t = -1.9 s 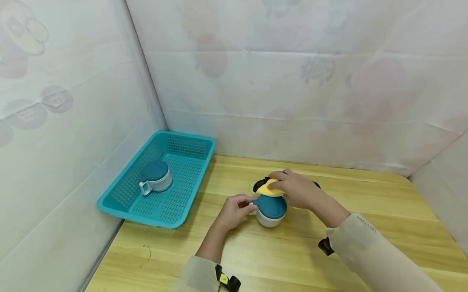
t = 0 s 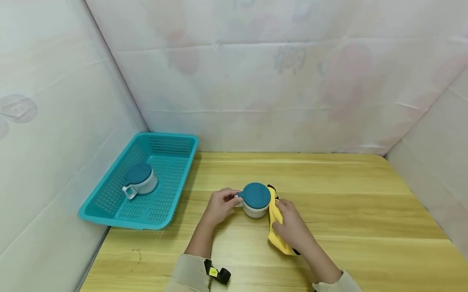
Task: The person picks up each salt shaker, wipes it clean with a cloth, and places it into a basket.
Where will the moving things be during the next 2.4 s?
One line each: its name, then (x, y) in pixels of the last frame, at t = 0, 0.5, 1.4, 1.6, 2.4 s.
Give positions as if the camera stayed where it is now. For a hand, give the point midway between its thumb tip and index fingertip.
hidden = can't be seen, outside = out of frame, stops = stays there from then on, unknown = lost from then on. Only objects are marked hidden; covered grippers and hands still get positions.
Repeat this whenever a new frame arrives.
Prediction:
yellow cloth with black trim: (276, 224) (276, 231) (290, 218) (290, 218) hidden
right hand: (282, 211) (279, 226) (299, 217) (300, 216) unknown

